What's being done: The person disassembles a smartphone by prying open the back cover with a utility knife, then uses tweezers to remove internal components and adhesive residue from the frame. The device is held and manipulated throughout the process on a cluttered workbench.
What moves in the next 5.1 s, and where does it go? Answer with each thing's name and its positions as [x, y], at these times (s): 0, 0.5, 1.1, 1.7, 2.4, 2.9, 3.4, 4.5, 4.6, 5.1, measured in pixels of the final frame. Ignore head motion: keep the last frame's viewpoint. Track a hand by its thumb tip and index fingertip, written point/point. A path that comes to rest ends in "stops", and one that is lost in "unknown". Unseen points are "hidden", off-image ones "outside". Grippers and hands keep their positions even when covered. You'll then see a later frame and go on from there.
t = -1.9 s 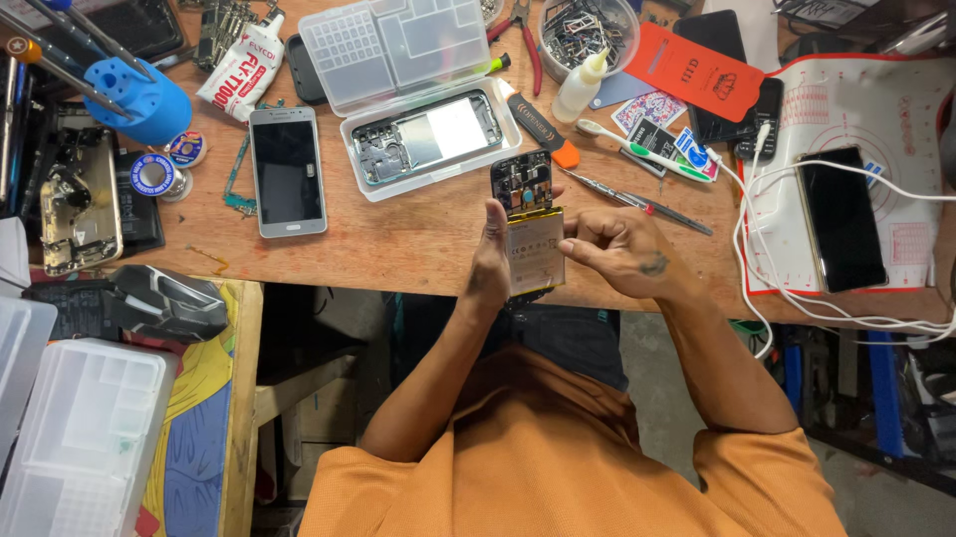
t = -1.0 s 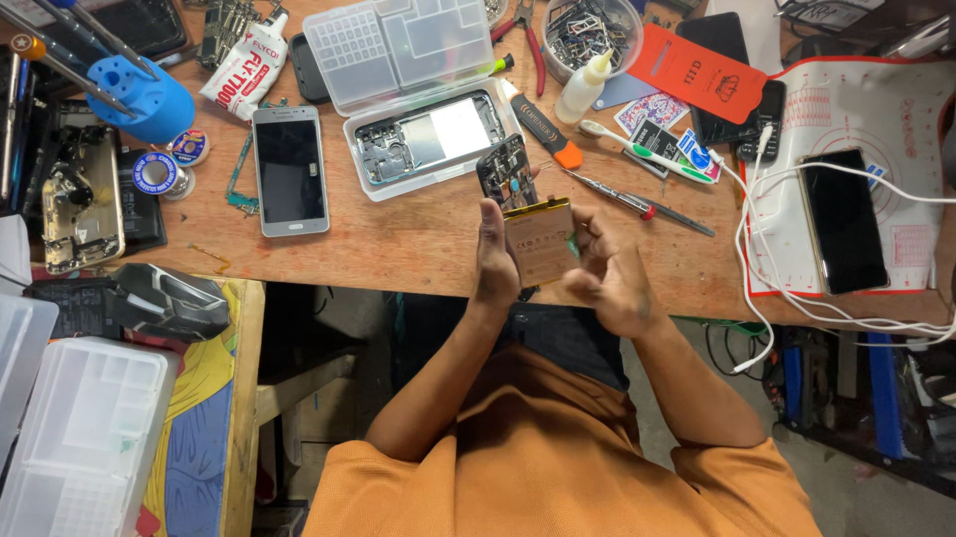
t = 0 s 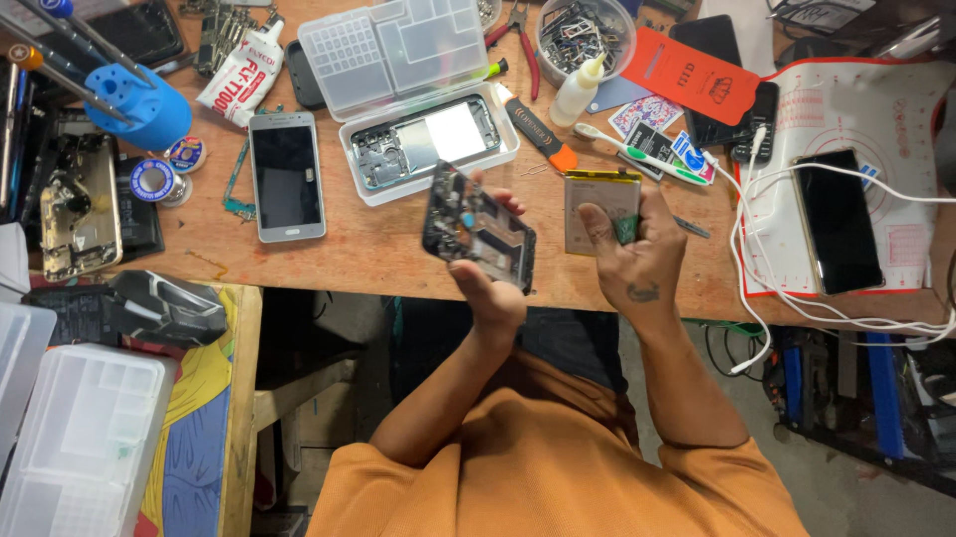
black smartphone with exposed internals: [480, 228] [499, 238] [489, 230] [439, 247] [428, 251] [428, 247] [435, 246] [499, 210] [506, 208] [513, 208]
flat phone battery with yellow edge: [600, 213] [562, 209] [559, 215] [486, 107] [445, 135] [440, 139] [441, 140] [452, 138] stops
left hand: [454, 268]/[478, 176] [453, 231]/[520, 186] [440, 222]/[512, 182] [380, 252]/[449, 200] [370, 260]/[436, 203] [368, 253]/[433, 198] [373, 243]/[447, 197] [460, 205]/[511, 175] [469, 199]/[523, 173] [473, 198]/[523, 174]
right hand: [589, 208]/[608, 206] [621, 189]/[570, 190] [571, 219]/[553, 206] [490, 80]/[493, 72] [427, 120]/[423, 108] [443, 137]/[428, 107] [444, 143]/[435, 113] [491, 244]/[504, 221] [496, 235]/[505, 220] [508, 223]/[513, 222]

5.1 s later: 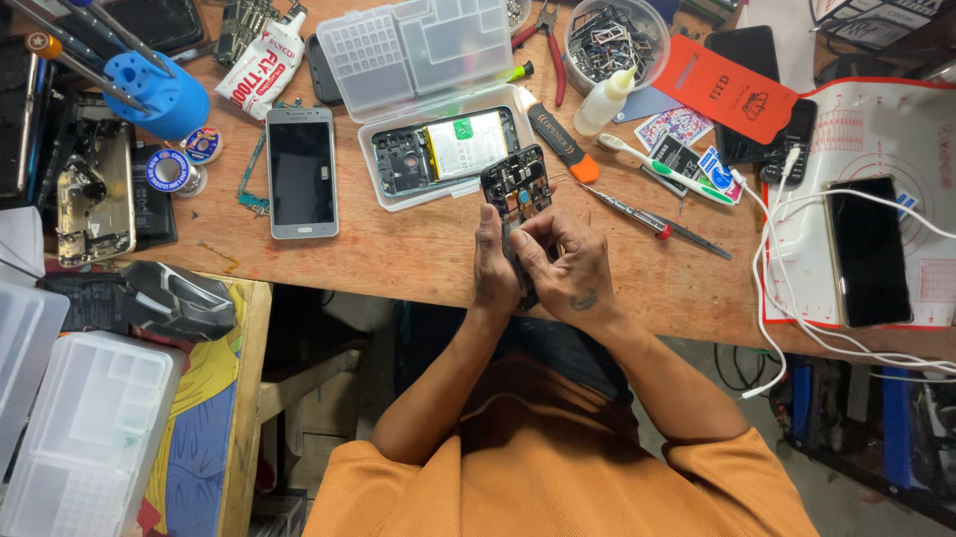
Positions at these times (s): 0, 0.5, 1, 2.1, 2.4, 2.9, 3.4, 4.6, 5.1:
left hand: [481, 210]/[534, 186] [481, 212]/[532, 190] [489, 207]/[546, 193] [515, 208]/[534, 175] [493, 215]/[544, 183] [499, 218]/[551, 185] [505, 220]/[558, 188] [491, 217]/[554, 192] [487, 208]/[551, 193]
right hand: [516, 236]/[521, 235] [520, 240]/[530, 243] [544, 248]/[551, 254] [519, 294]/[536, 278] [529, 282]/[543, 289] [535, 284]/[548, 291] [539, 285]/[549, 292] [533, 281]/[547, 288] [561, 270]/[569, 277]

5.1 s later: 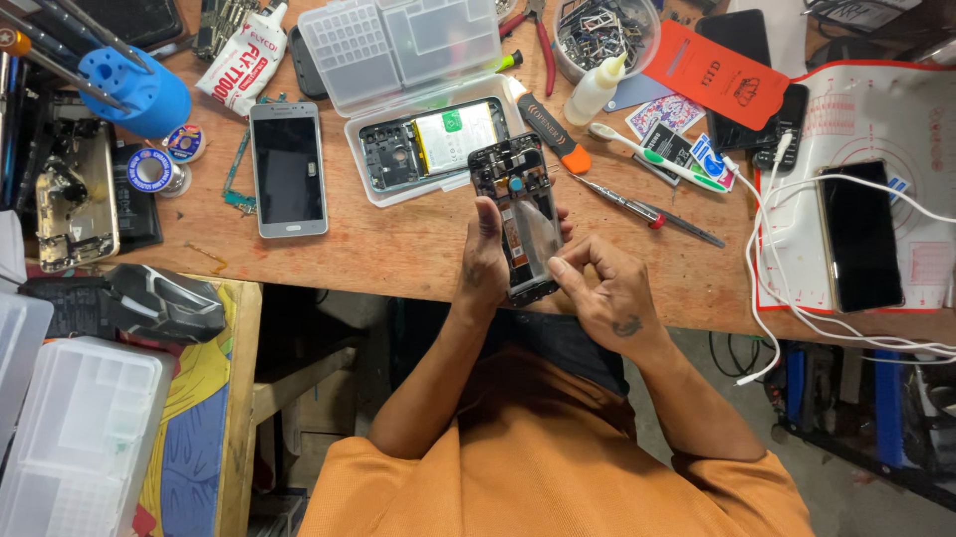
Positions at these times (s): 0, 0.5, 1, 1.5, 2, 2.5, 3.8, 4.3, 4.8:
black smartphone with exposed internals: [518, 219] [521, 227] [529, 231] [534, 235] [537, 240] [534, 237] [521, 201] [529, 193] [528, 190]
left hand: [478, 202]/[543, 185] [535, 226]/[549, 188] [547, 233]/[554, 212] [547, 257]/[550, 225] [554, 262]/[559, 232] [481, 215]/[545, 210] [484, 195]/[532, 178] [514, 190]/[536, 165] [522, 185]/[537, 165]
right hand: [556, 263]/[563, 269] [553, 258]/[573, 266] [590, 277]/[600, 296] [571, 268]/[590, 289] [596, 218]/[569, 252] [529, 225]/[537, 213] [527, 293]/[541, 243] [547, 278]/[547, 242] [552, 272]/[550, 240]

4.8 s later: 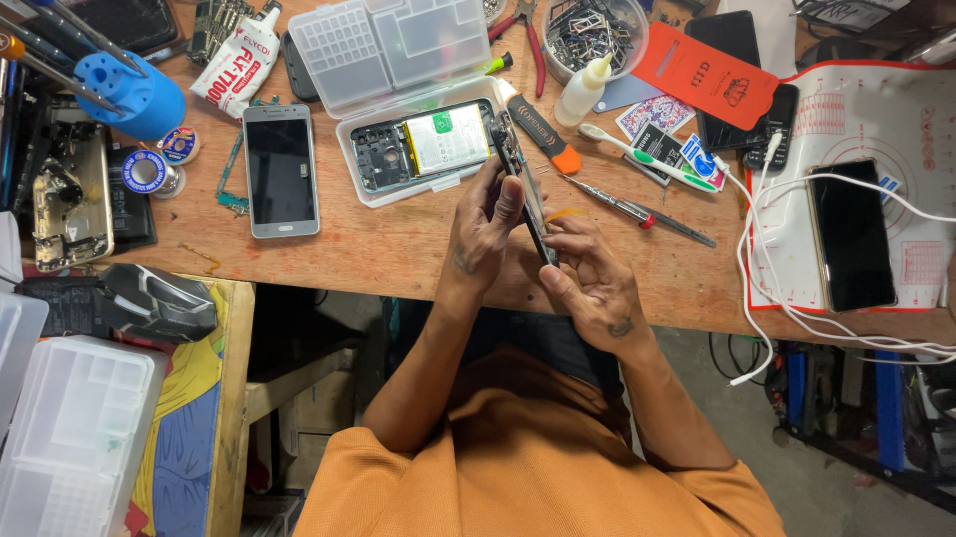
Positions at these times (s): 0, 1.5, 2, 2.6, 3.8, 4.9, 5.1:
black smartphone with exposed internals: [523, 189] [525, 190] [524, 190] [528, 185] [469, 204] [454, 204] [459, 206]
black and orange opener knife: [538, 130] [538, 130] [538, 130] [538, 130] [608, 178] [637, 242] [628, 238]
left hand: [515, 184]/[532, 165] [549, 226]/[512, 146] [548, 225]/[514, 146] [501, 185]/[512, 164] [477, 228]/[467, 208] [472, 229]/[444, 201] [479, 230]/[450, 202]
right hand: [547, 272]/[544, 240] [561, 263]/[549, 232] [560, 261]/[547, 230] [597, 246]/[568, 226] [632, 171]/[644, 151] [596, 232]/[627, 218] [589, 229]/[617, 216]

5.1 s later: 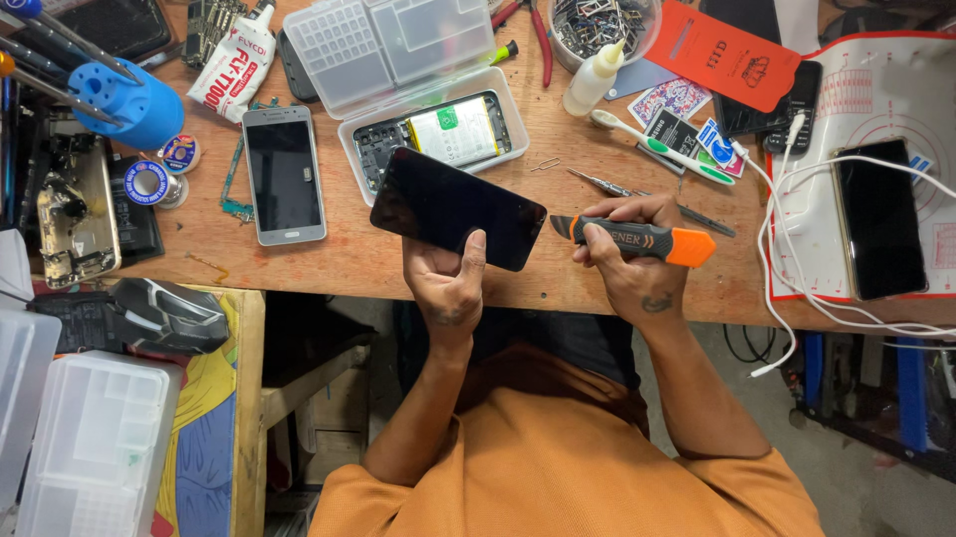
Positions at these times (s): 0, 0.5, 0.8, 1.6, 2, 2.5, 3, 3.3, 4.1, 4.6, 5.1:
black smartphone with exposed internals: [459, 209] [463, 219] [468, 225] [462, 219] [464, 227] [465, 230] [469, 230] [472, 232] stops
black and orange opener knife: [635, 239] [625, 231] [620, 229] [647, 206] [664, 246] [612, 248] [606, 257] [619, 229] [623, 199] [616, 249] [602, 200]
left hand: [480, 233]/[450, 205] [485, 243]/[453, 220] [490, 248]/[466, 228] [470, 240]/[460, 229] [475, 241]/[461, 226] [481, 249]/[461, 221] [488, 250]/[484, 246] [490, 247]/[484, 246] [486, 247]/[480, 229] stops
right hand: [594, 228]/[623, 214] [585, 220]/[611, 209] [581, 216]/[605, 208] [613, 203]/[626, 191] [594, 237]/[601, 218] [556, 243]/[561, 225] [550, 240]/[554, 218] [558, 226]/[562, 207] [561, 237]/[563, 225] [544, 247]/[566, 228] [553, 243]/[554, 230]

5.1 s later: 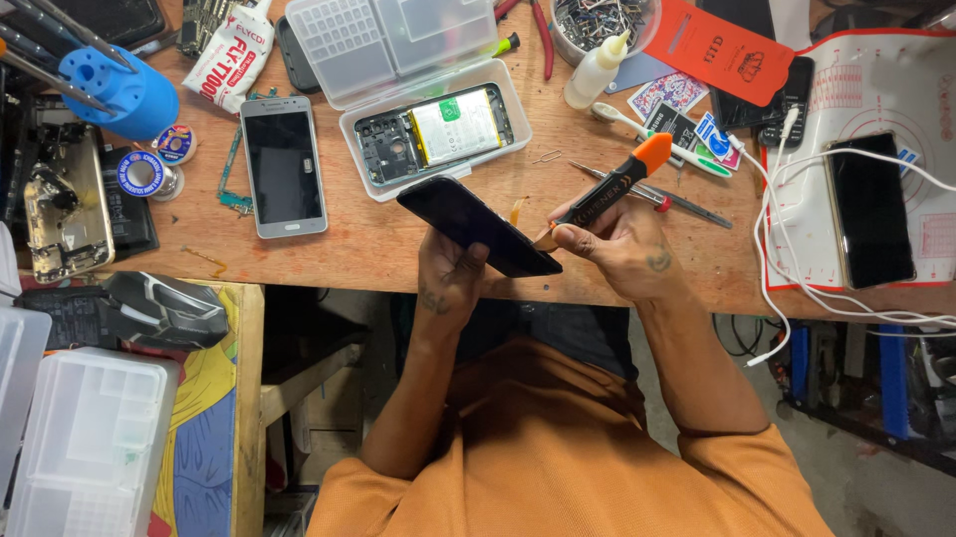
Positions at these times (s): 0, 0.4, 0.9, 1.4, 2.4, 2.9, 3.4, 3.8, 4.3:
black smartphone with exposed internals: [478, 227] [479, 228] [483, 213] [520, 208] [528, 203] [527, 199] [523, 205] [519, 196] [524, 203]
black and orange opener knife: [608, 191] [603, 192] [617, 187] [664, 224] [665, 234] [654, 231] [651, 206] [636, 235] [650, 200]
left hand: [486, 241]/[483, 220] [483, 239]/[481, 209] [514, 230]/[487, 200] [577, 251]/[468, 172] [582, 246]/[485, 168] [584, 242]/[480, 178] [573, 249]/[499, 168] [577, 235]/[484, 165] [568, 247]/[489, 165]
right hand: [557, 235]/[557, 223] [555, 240]/[552, 228] [561, 223]/[561, 209] [599, 232]/[602, 220] [586, 232]/[602, 226] [578, 217]/[593, 215] [575, 213]/[587, 202] [565, 209]/[589, 213] [570, 210]/[585, 195]

